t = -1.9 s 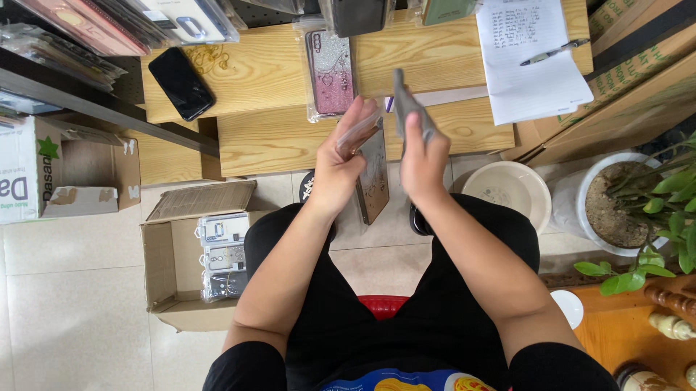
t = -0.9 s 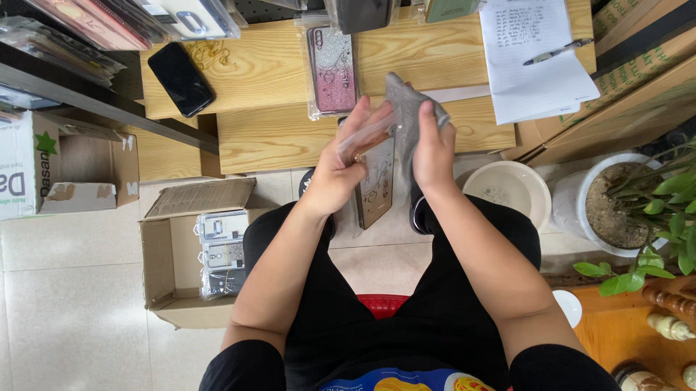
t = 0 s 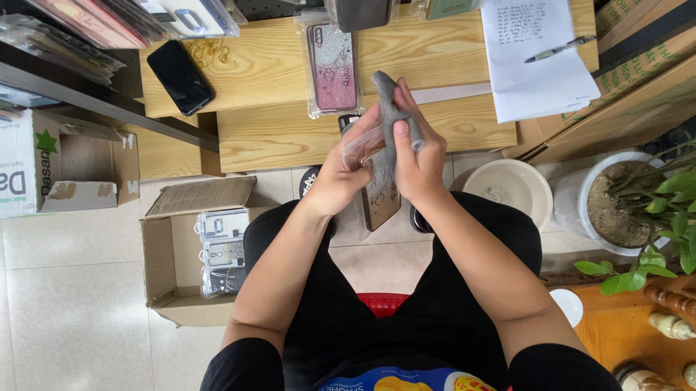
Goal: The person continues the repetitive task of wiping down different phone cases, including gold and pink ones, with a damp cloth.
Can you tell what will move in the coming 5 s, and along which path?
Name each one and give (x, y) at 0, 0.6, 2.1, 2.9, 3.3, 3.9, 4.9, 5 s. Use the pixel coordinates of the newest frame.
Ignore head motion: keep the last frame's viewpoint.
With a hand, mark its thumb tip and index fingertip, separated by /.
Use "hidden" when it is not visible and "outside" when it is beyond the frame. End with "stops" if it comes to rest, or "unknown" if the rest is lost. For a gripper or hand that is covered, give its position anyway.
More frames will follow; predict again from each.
gold phone case in clear plastic bag: (377, 182) (374, 196) (357, 180) (361, 181) (369, 181) (375, 188) (335, 106) (335, 108)
gray cleaning cloth: (389, 124) (364, 140) (385, 128) (403, 137) (380, 122) (412, 123) (350, 157) (345, 160)
left hand: (374, 180)/(382, 112) (378, 172)/(381, 125) (361, 150)/(359, 88) (354, 162)/(350, 96) (361, 167)/(363, 102) (364, 173)/(369, 99) (303, 99)/(335, 96) (288, 87)/(338, 87)
right hand: (403, 126)/(399, 93) (364, 198)/(335, 156) (402, 153)/(377, 127) (418, 117)/(405, 126) (389, 155)/(374, 117) (413, 99)/(414, 112) (337, 215)/(320, 167) (322, 213)/(308, 171)

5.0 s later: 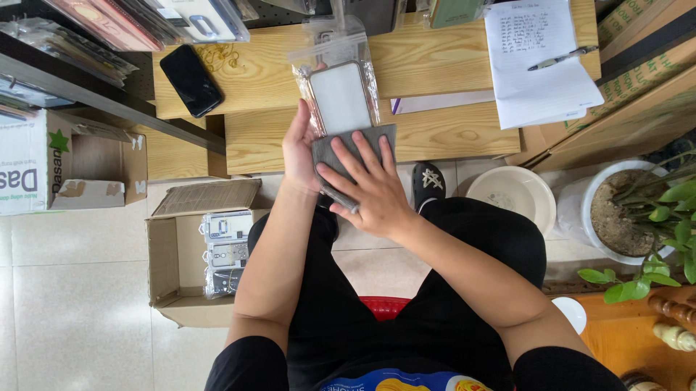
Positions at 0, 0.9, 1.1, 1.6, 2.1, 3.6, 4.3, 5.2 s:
gold phone case in clear plastic bag: (344, 111) (412, 182) (383, 147) (326, 110) (369, 136) (367, 133) (352, 117) (329, 113)
gray cleaning cloth: (352, 162) (434, 89) (463, 87) (366, 149) (396, 130) (423, 105) (360, 154) (414, 133)
left hand: (298, 90)/(347, 91) (417, 177)/(422, 136) (382, 136)/(372, 101) (306, 104)/(325, 92) (350, 130)/(361, 118) (359, 134)/(344, 97) (317, 120)/(322, 84) (321, 120)/(302, 76)
right hand: (328, 213)/(316, 172) (452, 94)/(440, 71) (485, 90)/(478, 72) (354, 182)/(353, 144) (400, 144)/(393, 105) (418, 158)/(408, 99) (336, 207)/(323, 161) (451, 130)/(417, 106)

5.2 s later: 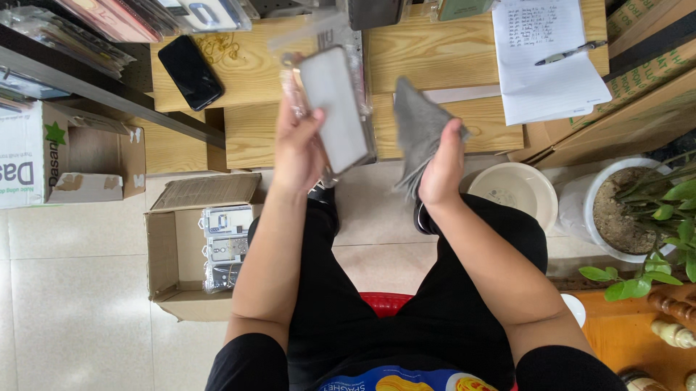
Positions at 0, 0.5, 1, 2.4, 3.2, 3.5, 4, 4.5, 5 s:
gold phone case in clear plastic bag: (333, 109) (323, 102) (326, 83) (293, 79) (288, 76) (318, 82) (378, 185) (361, 159) (374, 153)
gray cleaning cloth: (420, 129) (375, 144) (395, 149) (363, 158) (357, 165) (386, 144) (432, 122) (428, 122) (394, 110)
left hand: (325, 115)/(305, 69) (296, 99)/(276, 67) (315, 106)/(302, 73) (321, 110)/(312, 117) (313, 109)/(304, 103) (346, 118)/(335, 110) (364, 156)/(368, 137) (366, 141)/(361, 109) (374, 135)/(371, 102)
right hand: (458, 127)/(423, 102) (374, 162)/(376, 125) (423, 118)/(402, 118) (375, 158)/(365, 150) (371, 163)/(356, 177) (407, 118)/(399, 119) (402, 141)/(414, 134) (440, 92)/(438, 105) (394, 137)/(400, 94)

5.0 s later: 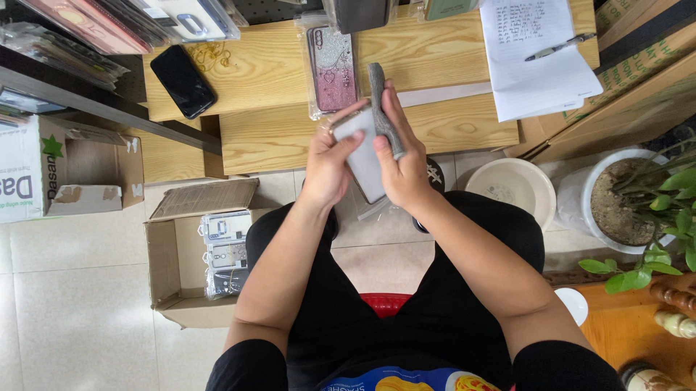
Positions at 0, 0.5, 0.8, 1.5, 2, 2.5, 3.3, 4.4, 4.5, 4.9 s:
gold phone case in clear plastic bag: (365, 155) (316, 128) (343, 137) (323, 133) (310, 122) (372, 167) (371, 171) (368, 163) (363, 157) (375, 175)
gray cleaning cloth: (383, 112) (372, 150) (386, 116) (360, 140) (388, 148) (377, 121) (389, 121) (410, 131) (409, 120) (377, 121)
left hand: (365, 137)/(361, 105) (293, 108)/(285, 79) (335, 120)/(319, 84) (302, 114)/(291, 82) (290, 105)/(276, 74) (363, 161)/(367, 107) (364, 158)/(371, 118) (358, 149)/(366, 110) (351, 141)/(356, 104) (368, 148)/(375, 120)
right hand: (384, 139)/(388, 96) (362, 155)/(363, 137) (392, 138)/(383, 103) (357, 161)/(356, 127) (393, 132)/(396, 159) (377, 149)/(364, 118) (388, 130)/(380, 108) (420, 107)/(410, 108) (431, 108)/(418, 112) (378, 141)/(369, 127)

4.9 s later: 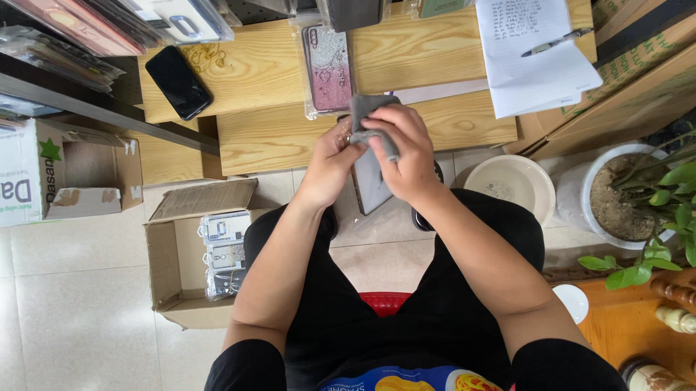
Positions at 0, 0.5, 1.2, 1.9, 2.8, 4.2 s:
gold phone case in clear plastic bag: (372, 174) (375, 170) (367, 162) (354, 149) (268, 100) (347, 111)
gray cleaning cloth: (372, 119) (379, 120) (397, 110) (413, 110) (372, 151) (352, 155)
left hand: (364, 147)/(371, 118) (371, 153)/(379, 116) (359, 152)/(364, 106) (325, 117)/(330, 91) (208, 98)/(208, 75) (279, 109)/(315, 77)
right hand: (373, 140)/(365, 126) (382, 133)/(372, 127) (406, 132)/(392, 113) (423, 109)/(406, 95) (384, 136)/(393, 167) (324, 209)/(314, 160)

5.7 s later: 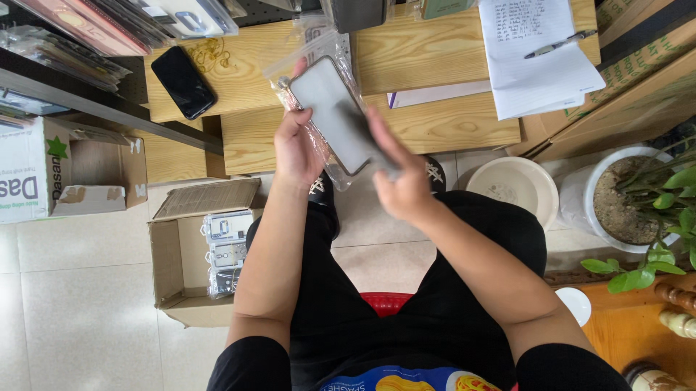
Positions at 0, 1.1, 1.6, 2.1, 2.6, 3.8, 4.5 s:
gold phone case in clear plastic bag: (335, 115) (363, 148) (320, 120) (316, 124) (321, 123) (366, 168) (368, 173)
gray cleaning cloth: (372, 144) (423, 108) (382, 159) (380, 165) (382, 159) (370, 127) (398, 117)
left hand: (305, 103)/(310, 73) (354, 125)/(360, 101) (264, 82)/(296, 74) (267, 88)/(296, 79) (279, 89)/(292, 79) (375, 152)/(388, 134) (349, 162)/(371, 113)
right hand: (378, 171)/(373, 124) (431, 95)/(438, 98) (369, 153)/(372, 160) (360, 164)/(375, 168) (375, 160)/(390, 172) (360, 165)/(348, 139) (403, 127)/(391, 100)

